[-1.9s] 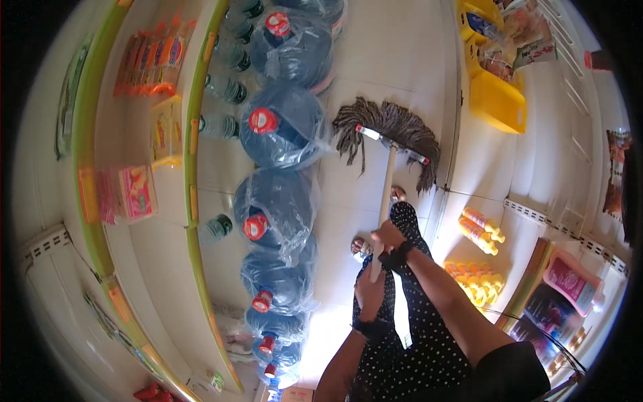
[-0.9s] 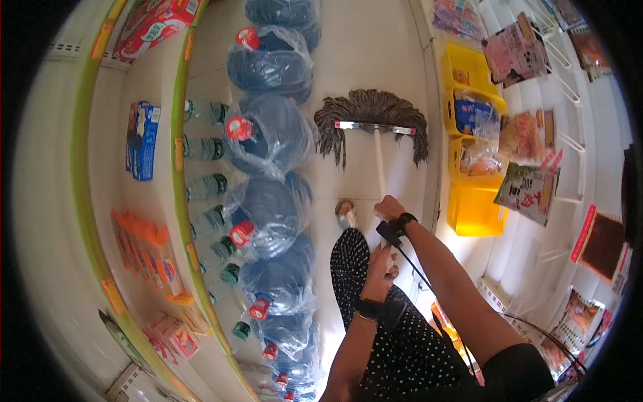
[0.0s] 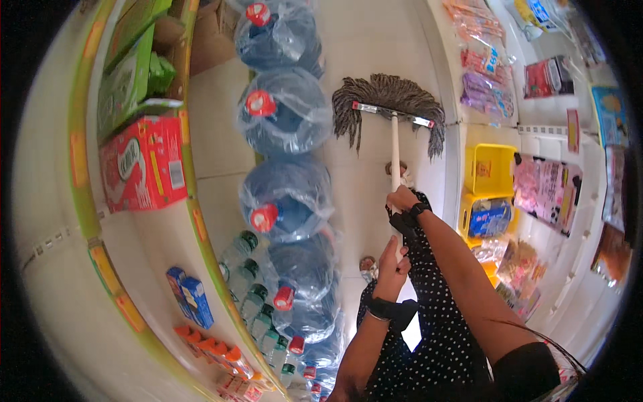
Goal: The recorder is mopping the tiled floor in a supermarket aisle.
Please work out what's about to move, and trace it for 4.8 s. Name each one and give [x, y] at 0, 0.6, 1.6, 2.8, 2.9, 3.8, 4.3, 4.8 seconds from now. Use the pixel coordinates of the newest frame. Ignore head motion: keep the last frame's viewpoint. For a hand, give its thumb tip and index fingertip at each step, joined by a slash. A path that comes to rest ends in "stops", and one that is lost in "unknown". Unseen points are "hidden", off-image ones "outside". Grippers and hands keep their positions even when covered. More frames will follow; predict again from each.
string mop with white handle: [395, 121] [383, 22] [394, 184] [393, 239] [393, 234] [412, 122] [409, 62] [405, 27]
left hand: [394, 237]/[396, 243] [405, 112]/[407, 115] [385, 319]/[386, 320] [381, 345]/[373, 336] [383, 340]/[375, 331] [413, 237]/[400, 230] [389, 152]/[379, 157] [400, 97]/[390, 107]
right hand: [388, 198]/[392, 202] [393, 95]/[398, 100] [385, 274]/[389, 274] [374, 307]/[384, 303] [376, 301]/[387, 297] [392, 202]/[397, 203] [373, 133]/[380, 142] [382, 86]/[386, 91]

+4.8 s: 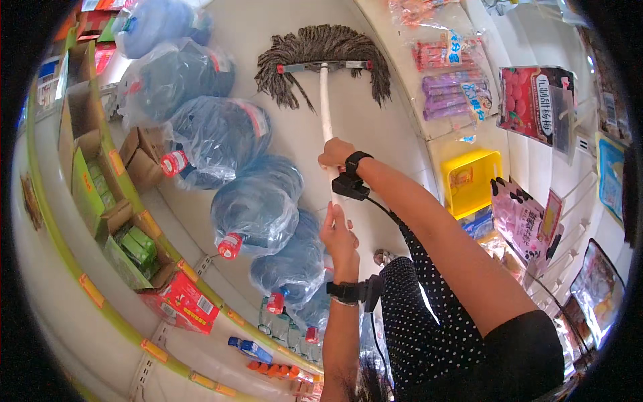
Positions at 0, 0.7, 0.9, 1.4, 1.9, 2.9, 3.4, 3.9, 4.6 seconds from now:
string mop with white handle: [325, 75] [345, 167] [362, 211] [374, 253] [363, 204] [298, 36] outside outside outside
left hand: [337, 208]/[335, 205] [388, 288]/[379, 279] [395, 324]/[386, 312] [396, 340]/[389, 332] [395, 306]/[384, 292] [365, 164]/[361, 154] [278, 56]/[280, 54] outside outside
right hand: [325, 164]/[332, 161] [367, 233]/[373, 223] [379, 277]/[386, 264] [383, 318]/[386, 318] [378, 274]/[381, 276] [331, 121]/[348, 135] [279, 59]/[293, 65] [247, 4]/[260, 13] outside

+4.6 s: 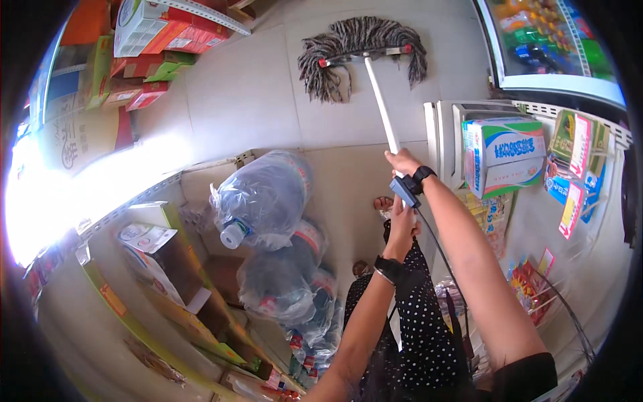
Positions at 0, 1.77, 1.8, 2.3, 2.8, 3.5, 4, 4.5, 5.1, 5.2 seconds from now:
string mop with white handle: [369, 64] [371, 251] [368, 245] [360, 127] [345, 70] [326, 16] outside outside outside outside
left hand: [410, 201]/[410, 197] [354, 350]/[349, 339] [355, 347]/[350, 336] [375, 265]/[373, 255] [368, 218]/[361, 205] [284, 130]/[290, 110] [365, 25]/[361, 13] outside [350, 37]/[336, 32] [325, 72]/[312, 63]
right hand: [384, 151]/[390, 166] [351, 318]/[363, 314] [353, 313]/[365, 310] [367, 223]/[371, 220] [354, 170]/[361, 177] [318, 94]/[319, 107] [376, 21]/[382, 32] outside [357, 29]/[366, 41] [340, 50]/[348, 62]

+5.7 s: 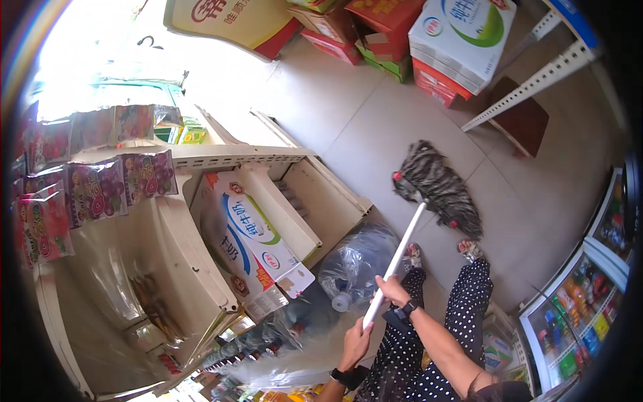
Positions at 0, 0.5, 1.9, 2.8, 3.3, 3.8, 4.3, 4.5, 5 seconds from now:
string mop with white handle: [422, 206] [372, 134] [269, 68] [238, 65] [237, 82] [227, 87] [234, 90] [222, 86] [199, 90]
left hand: [373, 323]/[368, 319] [425, 249]/[428, 248] [312, 97]/[321, 99] [239, 97]/[246, 98] [252, 100]/[258, 99] [241, 96]/[247, 93] [247, 78]/[251, 73] [238, 72]/[242, 67] [222, 73]/[229, 85]
right hand: [377, 277]/[387, 279] [403, 219]/[412, 213] [314, 99]/[321, 99] [252, 101]/[257, 102] [269, 111]/[281, 109] [257, 104]/[267, 102] [262, 94]/[273, 86] [252, 85]/[259, 80] [221, 96]/[225, 95]

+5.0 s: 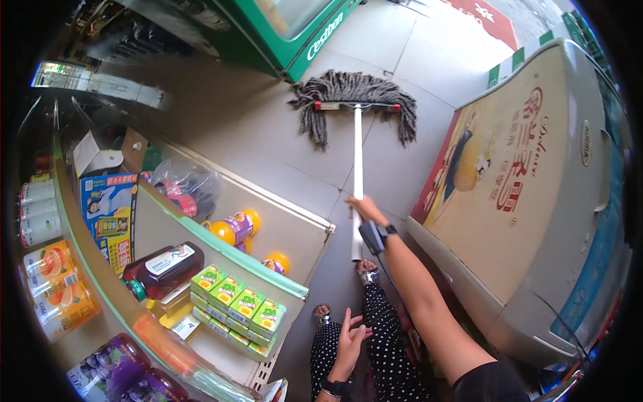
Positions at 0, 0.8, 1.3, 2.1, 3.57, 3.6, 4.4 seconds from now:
string mop with white handle: [358, 112] [374, 193] [376, 90] [380, 133] [379, 260] [382, 263] [366, 309]
left hand: [363, 327]/[348, 310] [361, 339]/[350, 327] [338, 381]/[331, 370] [329, 393]/[326, 382] [322, 390]/[320, 378] [323, 389]/[322, 378] [308, 382]/[311, 386]
right hand: [344, 200]/[348, 202] [384, 324]/[387, 321] [376, 170]/[375, 179] [366, 239]/[369, 244] [369, 332]/[368, 333] [372, 333]/[370, 334] [320, 367]/[317, 366]

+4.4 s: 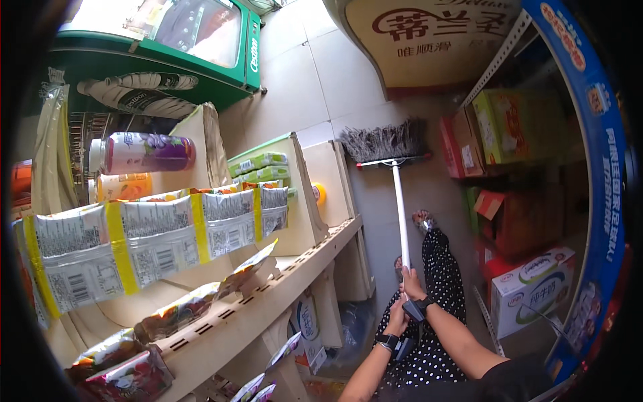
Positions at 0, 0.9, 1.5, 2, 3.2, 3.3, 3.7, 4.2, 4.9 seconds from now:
string mop with white handle: [395, 168] [397, 219] [408, 279] [403, 299] [449, 356] [455, 365] [480, 384] [463, 384] [427, 375]
left hand: [402, 295]/[410, 299] [402, 329]/[395, 319] [395, 377]/[392, 367] [363, 383]/[361, 370] [377, 378]/[393, 368] [394, 383]/[409, 374] [431, 400]/[440, 392] [408, 397]/[419, 390] [400, 387]/[410, 384]
right hand: [404, 266]/[404, 272] [394, 283]/[406, 276] [394, 335]/[405, 329] [369, 339]/[382, 335] [408, 350]/[402, 345] [421, 357]/[415, 353] [455, 376]/[450, 373] [433, 379]/[429, 376] [416, 360]/[410, 353]

